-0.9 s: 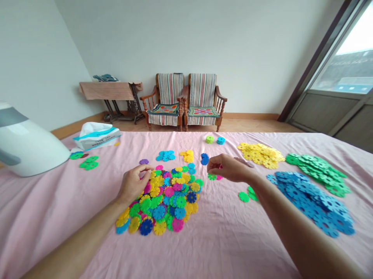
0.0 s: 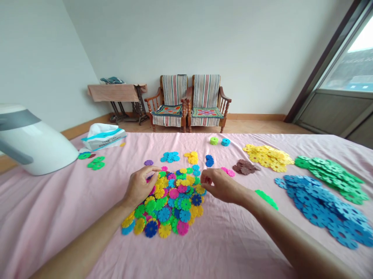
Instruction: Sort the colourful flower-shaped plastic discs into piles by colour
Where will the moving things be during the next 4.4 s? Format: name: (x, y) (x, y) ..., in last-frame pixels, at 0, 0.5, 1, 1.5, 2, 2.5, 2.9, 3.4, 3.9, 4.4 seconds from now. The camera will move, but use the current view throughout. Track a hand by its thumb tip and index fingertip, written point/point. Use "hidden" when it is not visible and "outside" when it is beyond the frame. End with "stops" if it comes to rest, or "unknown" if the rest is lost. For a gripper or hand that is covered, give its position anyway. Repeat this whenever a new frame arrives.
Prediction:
pink flower disc: (182, 189) (182, 189) (184, 187) (205, 175) (224, 176) (224, 176) (224, 176) (224, 176) (224, 176) hidden
pink flower disc: hidden hidden hidden hidden hidden hidden (172, 186) (174, 181) (171, 177) (217, 175)
left hand: (159, 173)/(162, 172) (175, 182)/(178, 181) (185, 189)/(189, 190) (202, 172)/(202, 177) (207, 164)/(210, 164) (170, 176)/(177, 176) (170, 179)/(174, 179) (172, 184)/(177, 182) (174, 181)/(174, 179) (214, 171)/(217, 171)
right hand: (204, 185)/(204, 188) (200, 215)/(204, 222) (201, 215)/(205, 221) (222, 212)/(225, 222) (229, 213)/(232, 225) stops

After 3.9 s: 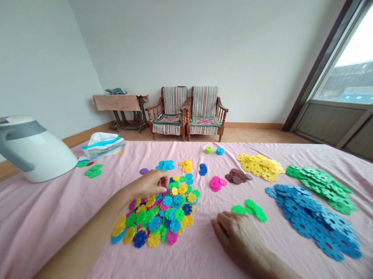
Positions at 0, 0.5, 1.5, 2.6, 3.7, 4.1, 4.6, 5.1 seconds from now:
pink flower disc: (164, 186) (208, 184) stops
dark blue flower disc: hidden hidden (171, 178) (207, 167) stops
dark blue flower disc: hidden hidden hidden hidden (165, 188) (170, 183) (198, 168) (203, 166)
left hand: (166, 190)/(166, 188) (206, 180)/(208, 180) (172, 182)/(175, 182) (204, 163)/(205, 166) (165, 189)/(167, 187) (171, 183)/(170, 181) (197, 167)/(198, 166) (190, 170)/(191, 170)

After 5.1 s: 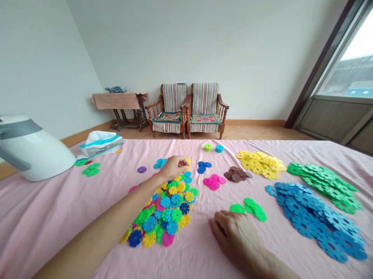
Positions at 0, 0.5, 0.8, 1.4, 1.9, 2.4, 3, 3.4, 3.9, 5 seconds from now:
dark blue flower disc: hidden (169, 182) (169, 181) (198, 168) (200, 169) hidden hidden hidden hidden hidden
light blue flower disc: hidden (187, 175) (187, 175) hidden hidden (190, 177) (167, 159) hidden hidden hidden
light blue flower disc: hidden (187, 180) (187, 180) (187, 180) (187, 180) (187, 180) (187, 180) (188, 180) (187, 179) (167, 160)
left hand: (188, 168)/(189, 168) (166, 186)/(170, 181) (168, 182)/(171, 183) (196, 164)/(196, 167) (188, 171)/(191, 172) (190, 174)/(189, 177) (166, 156)/(168, 155) (188, 182)/(190, 180) (184, 177)/(189, 176) (166, 177)/(167, 175)

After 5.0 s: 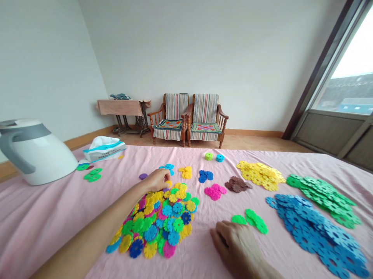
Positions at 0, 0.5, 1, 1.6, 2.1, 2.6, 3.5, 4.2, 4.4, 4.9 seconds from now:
yellow flower disc: (169, 184) (186, 169) hidden hidden hidden hidden hidden hidden hidden hidden
yellow flower disc: hidden hidden (179, 186) (178, 184) (187, 171) hidden hidden hidden hidden hidden
yellow flower disc: hidden hidden (184, 188) (184, 188) (184, 188) (184, 189) (184, 169) hidden hidden hidden
yellow flower disc: hidden hidden hidden hidden hidden hidden (174, 189) (176, 189) (180, 182) (185, 172)
left hand: (168, 185)/(169, 183) (184, 167)/(185, 166) (179, 182)/(180, 181) (179, 183)/(179, 180) (183, 171)/(184, 169) (182, 191)/(186, 189) (182, 172)/(183, 170) (177, 194)/(176, 188) (181, 181)/(180, 178) (184, 176)/(183, 174)

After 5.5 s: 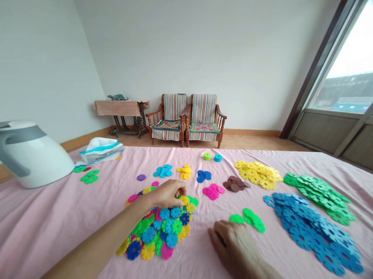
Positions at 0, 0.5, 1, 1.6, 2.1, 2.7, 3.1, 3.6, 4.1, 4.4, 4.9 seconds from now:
yellow flower disc: (182, 198) (184, 175) hidden hidden hidden hidden hidden hidden hidden hidden hidden
yellow flower disc: hidden hidden hidden (187, 189) (187, 168) hidden hidden hidden hidden hidden hidden
green flower disc: hidden hidden hidden (193, 194) (193, 194) (194, 194) (197, 199) (217, 213) (250, 210) (247, 215) hidden
left hand: (181, 204)/(184, 199) (182, 174)/(183, 172) (184, 195)/(185, 191) (185, 187)/(186, 187) (183, 169)/(185, 168) (193, 196)/(199, 195) (194, 202)/(202, 195) (196, 214)/(199, 205) (158, 187)/(159, 186) (152, 186)/(154, 185) (147, 183)/(148, 182)
right hand: (214, 228)/(220, 244) (214, 229)/(219, 245) (214, 229)/(219, 243) (215, 228)/(219, 243) (214, 229)/(219, 243) (214, 229)/(219, 244) (213, 223)/(216, 229) (224, 214)/(226, 220) (239, 207)/(237, 212) (204, 205)/(198, 201) (208, 198)/(204, 199)

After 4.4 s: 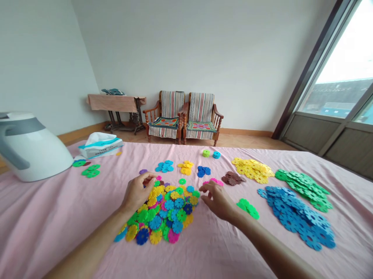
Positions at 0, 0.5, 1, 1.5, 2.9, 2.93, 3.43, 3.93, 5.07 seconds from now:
green flower disc: (196, 195) (203, 193) (234, 202) hidden hidden hidden hidden hidden hidden
yellow flower disc: (194, 201) (194, 201) (194, 201) (197, 200) (194, 174) (192, 173) (187, 169) stops
left hand: (156, 179)/(157, 179) (151, 176)/(151, 176) (147, 174)/(147, 173) (147, 175)/(148, 174) (149, 176)/(150, 176) (150, 176)/(150, 176) (150, 177)/(151, 177) (146, 174)/(147, 174) (152, 177)/(153, 177)
right hand: (205, 197)/(200, 193) (209, 190)/(206, 191) (227, 199)/(224, 206) (201, 205)/(196, 202) (199, 175)/(197, 175) (197, 173)/(196, 173) (190, 179)/(188, 179) (183, 193)/(179, 190) unknown

